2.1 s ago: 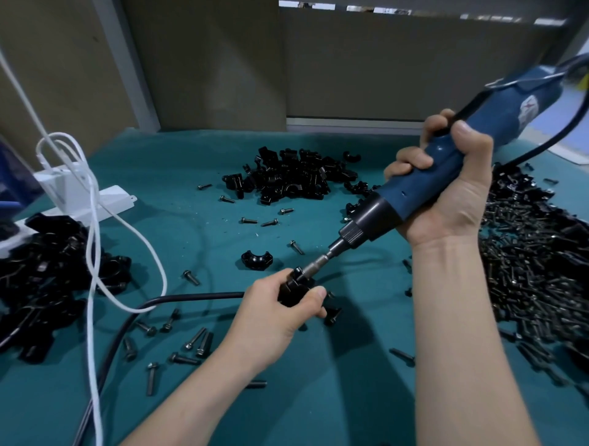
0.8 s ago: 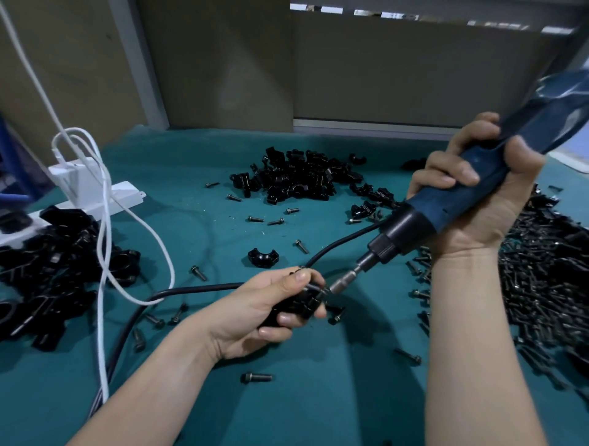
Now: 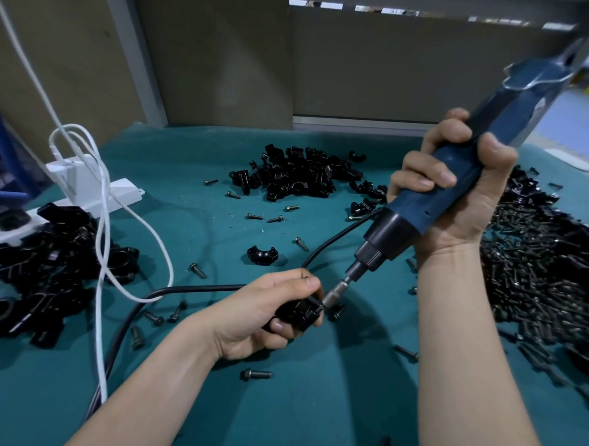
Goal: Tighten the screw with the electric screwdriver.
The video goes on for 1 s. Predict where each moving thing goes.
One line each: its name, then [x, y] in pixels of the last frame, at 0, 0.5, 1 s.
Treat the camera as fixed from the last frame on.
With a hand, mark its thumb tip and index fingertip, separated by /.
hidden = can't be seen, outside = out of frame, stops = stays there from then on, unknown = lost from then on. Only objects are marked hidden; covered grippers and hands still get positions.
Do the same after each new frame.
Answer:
blue electric screwdriver: [456, 175] [449, 176] [444, 177]
right hand: [461, 135]/[440, 115] [452, 135]/[432, 117] [447, 135]/[427, 116]

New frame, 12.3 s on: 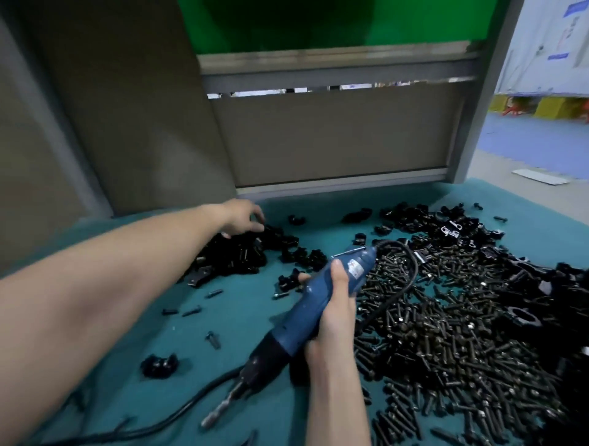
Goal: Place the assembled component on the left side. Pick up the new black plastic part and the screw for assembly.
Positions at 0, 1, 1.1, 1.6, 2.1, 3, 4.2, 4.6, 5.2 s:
blue electric screwdriver: [302, 322] [271, 351] stops
black plastic clamp body: hidden [239, 300] [288, 316] [338, 374] [313, 407] [314, 419] [307, 430] [312, 431] [317, 435]
black plastic clamp cap: [255, 223] [191, 305] [199, 350] [293, 430] [281, 436] [284, 413] [286, 428] [293, 429] [297, 432]
left hand: [261, 228]/[259, 221] [217, 285]/[219, 280] [205, 331]/[218, 332] [309, 433]/[306, 372] [277, 422]/[310, 391] [277, 419]/[300, 377] outside/[293, 405] outside/[304, 411] outside/[303, 429]
right hand: [336, 255]/[331, 263] [243, 290]/[240, 286] [284, 320]/[279, 325] [324, 387]/[330, 366] [311, 421]/[316, 405] [310, 435]/[314, 411] outside/[306, 405] outside/[308, 412] [337, 407]/[331, 379]

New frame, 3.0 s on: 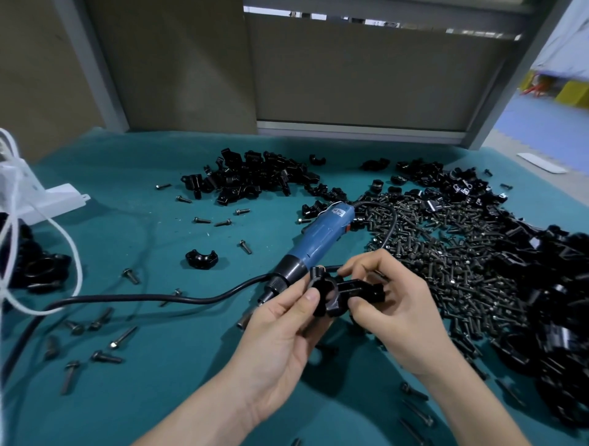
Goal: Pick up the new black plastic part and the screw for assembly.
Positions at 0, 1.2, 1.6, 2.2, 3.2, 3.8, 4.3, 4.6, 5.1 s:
black plastic clamp body: [352, 293] [343, 303] [344, 306] [351, 307] [349, 306] [344, 308] [345, 306] [347, 307] [352, 307]
black plastic clamp cap: [320, 294] [326, 300] [329, 304] [335, 303] [333, 304] [330, 308] [327, 308] hidden hidden
metal screw: hidden hidden hidden hidden hidden [339, 292] [328, 298] [324, 307] [327, 308]
left hand: [319, 294]/[333, 273] [342, 323]/[336, 282] [344, 330]/[339, 292] [342, 328]/[343, 299] [344, 326]/[344, 312] [345, 325]/[350, 312] [344, 326]/[344, 310] [337, 327]/[342, 306] [334, 329]/[346, 294]
right hand: [348, 303]/[352, 288] [344, 315]/[338, 290] [342, 319]/[341, 294] [360, 297]/[358, 277] [371, 271]/[343, 259] [350, 279]/[334, 283] [338, 294]/[323, 286] [329, 301]/[322, 295] [320, 309]/[331, 303]

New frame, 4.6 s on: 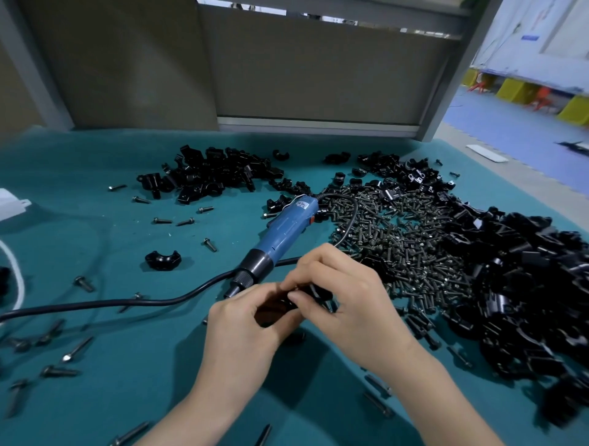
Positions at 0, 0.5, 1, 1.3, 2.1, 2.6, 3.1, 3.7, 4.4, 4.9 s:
black plastic clamp body: [311, 294] [316, 294] [318, 294] [317, 298] [313, 297] [313, 296] [313, 297] [317, 297] [325, 304] [314, 295]
metal screw: [289, 296] [291, 296] [294, 297] [295, 297] [290, 293] [290, 293] [291, 293] [294, 294] [302, 301] [297, 291]
metal screw: hidden hidden hidden hidden hidden hidden [417, 261] [320, 275] [324, 286] [314, 279]
left hand: [303, 315]/[306, 293] [300, 316]/[308, 282] [306, 322]/[313, 300] [311, 317]/[308, 296] [312, 313]/[310, 293] [311, 311]/[307, 295] [311, 313]/[311, 295] [314, 315]/[307, 295] [320, 322]/[316, 288] [320, 310]/[310, 292]
right hand: [294, 290]/[286, 285] [285, 298]/[295, 291] [280, 287]/[315, 287] [416, 262]/[434, 244] [441, 271]/[431, 267] [435, 266]/[423, 252] [415, 261]/[421, 250] [320, 273]/[320, 259] [319, 278]/[315, 272] [308, 271]/[300, 291]

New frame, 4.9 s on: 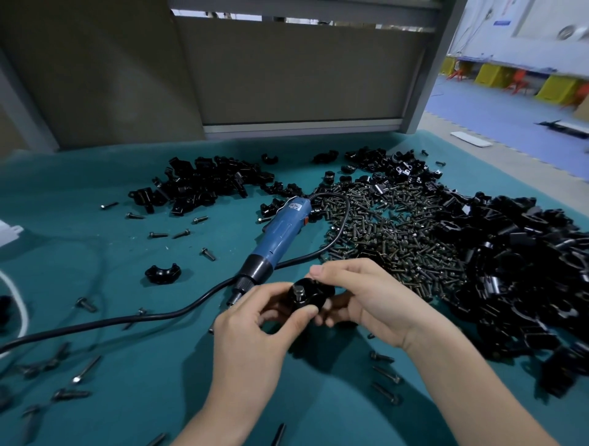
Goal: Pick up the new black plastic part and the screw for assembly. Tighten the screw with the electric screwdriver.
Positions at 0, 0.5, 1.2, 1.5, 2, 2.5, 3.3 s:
blue electric screwdriver: [273, 246] [273, 246] [270, 249] [290, 217] [322, 181] [328, 181] [333, 188]
black plastic clamp body: [315, 293] [270, 312] [173, 271] [163, 270] [220, 290] [222, 293] [233, 302]
black plastic clamp cap: [304, 292] [275, 302] [171, 263] [161, 263] [216, 285] [219, 288] [228, 297]
metal screw: [298, 292] [286, 293] [172, 248] [159, 250] [226, 271] [229, 274] hidden
metal screw: [314, 279] hidden hidden hidden [236, 279] [238, 282] [247, 293]
left hand: [322, 308]/[311, 291] [307, 296]/[291, 271] [194, 243]/[189, 278] [180, 247]/[171, 287] [245, 283]/[235, 295] [250, 289]/[238, 302] [259, 300]/[253, 317]
right hand: [307, 271]/[301, 292] [283, 278]/[268, 276] [256, 229]/[299, 214] [282, 183]/[290, 193] [350, 129]/[331, 139] [355, 129]/[336, 141] [354, 145]/[338, 146]

